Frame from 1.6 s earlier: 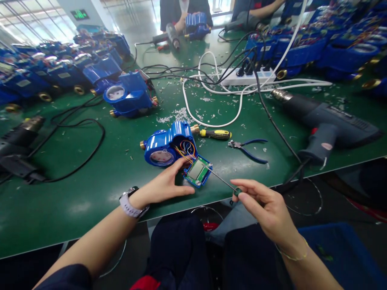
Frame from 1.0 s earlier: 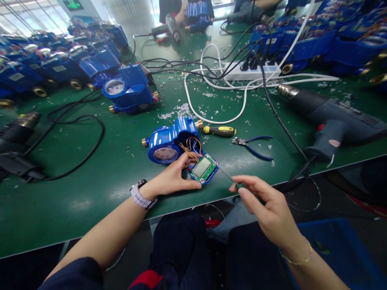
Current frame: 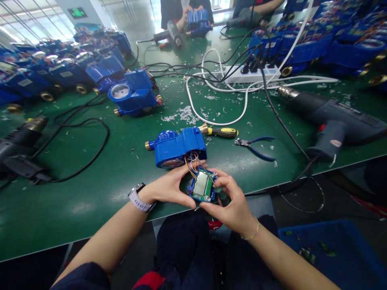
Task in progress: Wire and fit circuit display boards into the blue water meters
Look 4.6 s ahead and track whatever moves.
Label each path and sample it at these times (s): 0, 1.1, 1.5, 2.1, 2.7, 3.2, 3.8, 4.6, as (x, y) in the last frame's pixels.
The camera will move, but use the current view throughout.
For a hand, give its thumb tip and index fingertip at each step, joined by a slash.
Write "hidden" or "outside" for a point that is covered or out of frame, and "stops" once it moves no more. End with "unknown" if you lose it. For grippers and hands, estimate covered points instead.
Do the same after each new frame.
green circuit display board in blue holder: (203, 185) (192, 185) (192, 185) (190, 191) stops
green-handled screwdriver: (219, 191) (223, 210) (219, 207) (215, 213) (213, 213) (212, 215) (212, 214) (214, 212)
left hand: (197, 209)/(205, 164) (195, 211)/(200, 168) (191, 210)/(202, 165) (189, 219)/(203, 176) (192, 217)/(199, 177) (192, 216)/(198, 179) (193, 218)/(198, 183) (191, 219)/(197, 181)
right hand: (200, 203)/(214, 188) (238, 218)/(220, 213) (239, 212)/(217, 211) (244, 221)/(215, 214) (236, 217)/(213, 218) (234, 226)/(210, 217) (229, 224)/(208, 215) (230, 219)/(211, 217)

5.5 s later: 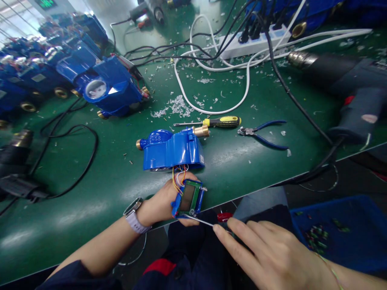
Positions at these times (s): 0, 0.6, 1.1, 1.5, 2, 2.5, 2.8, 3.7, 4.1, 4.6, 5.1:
green circuit display board in blue holder: (190, 199) (189, 198) (189, 195) (189, 193) (190, 197) (188, 190) (190, 194) (190, 200) (189, 199) (190, 201) (189, 194)
green-handled screwdriver: (218, 227) (212, 223) (208, 223) (205, 223) (200, 223) (211, 215) (211, 217) (210, 223) hidden hidden hidden
left hand: (200, 223)/(197, 185) (200, 226)/(195, 183) (198, 221)/(195, 181) (191, 227)/(193, 175) (192, 233)/(193, 177) (189, 220)/(190, 171) (194, 228)/(193, 174) (195, 232)/(196, 183) (194, 222)/(196, 183) (194, 216)/(197, 187) (194, 213)/(191, 175)
right hand: (245, 247)/(215, 228) (223, 231)/(209, 226) (215, 227)/(189, 209) (212, 225)/(179, 209) (198, 228)/(176, 218) (212, 220)/(191, 207) (222, 223)/(195, 218) (214, 227)/(194, 225) (219, 229)/(185, 216) (214, 232)/(183, 221) unknown

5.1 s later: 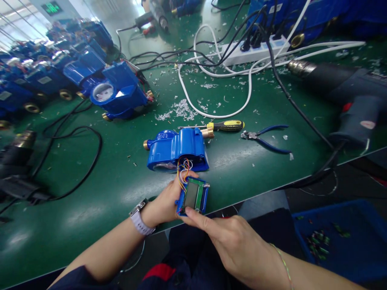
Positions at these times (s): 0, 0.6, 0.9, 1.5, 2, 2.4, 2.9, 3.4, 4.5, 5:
green circuit display board in blue holder: (194, 197) (192, 192) (192, 192) (194, 200) (195, 205) stops
green-handled screwdriver: hidden (219, 216) (238, 232) (221, 219) (220, 225) (217, 226) (216, 229) (220, 229) (218, 230) (210, 231)
left hand: (200, 216)/(195, 178) (202, 225)/(192, 172) (200, 223)/(196, 174) (197, 232)/(201, 183) (198, 234)/(206, 191) (200, 241)/(207, 194) (202, 238)/(207, 192) (200, 243)/(208, 195) (203, 234)/(206, 191) (202, 229)/(207, 194)

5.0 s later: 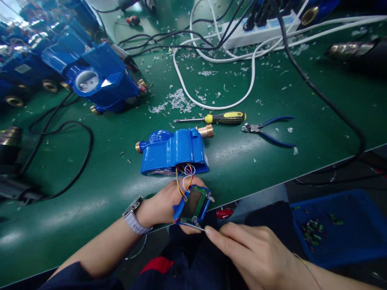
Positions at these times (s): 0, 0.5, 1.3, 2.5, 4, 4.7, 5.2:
green circuit display board in blue holder: (193, 206) (192, 205) (193, 202) (194, 202) (191, 191) (190, 191) (190, 194)
green-handled screwdriver: (209, 231) (206, 228) (201, 227) hidden (205, 229) (240, 206) (267, 188)
left hand: (201, 228)/(205, 192) (199, 241)/(203, 191) (201, 229)/(199, 184) (203, 224)/(202, 187) (202, 207)/(189, 172) (200, 209)/(187, 172) (203, 215)/(191, 174)
right hand: (234, 244)/(206, 230) (229, 238)/(197, 229) (238, 249)/(199, 223) (231, 244)/(190, 214) (200, 231)/(191, 203) (208, 234)/(188, 205) (260, 193)/(254, 168)

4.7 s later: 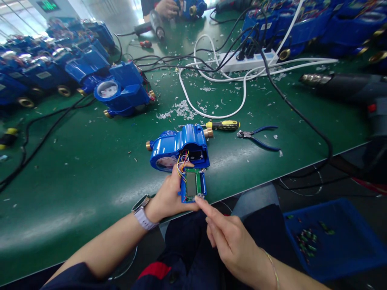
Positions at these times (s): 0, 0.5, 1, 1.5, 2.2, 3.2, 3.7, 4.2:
green circuit display board in blue holder: (193, 184) (194, 186) (196, 192) (196, 192) (194, 191) stops
green-handled screwdriver: (236, 195) (258, 179) (239, 244) (226, 219) (225, 213) (223, 216) (224, 217) (257, 175)
left hand: (202, 201)/(192, 167) (205, 206)/(194, 169) (199, 219)/(204, 172) (197, 221)/(203, 174) (198, 219)/(200, 175) (202, 215)/(200, 175) (201, 215)/(200, 175) (200, 216)/(195, 161)
right hand: (209, 221)/(192, 197) (253, 183)/(247, 164) (246, 259)/(227, 241) (243, 233)/(218, 219) (255, 227)/(221, 218) (253, 229)/(218, 215) (251, 226)/(219, 214) (267, 188)/(252, 173)

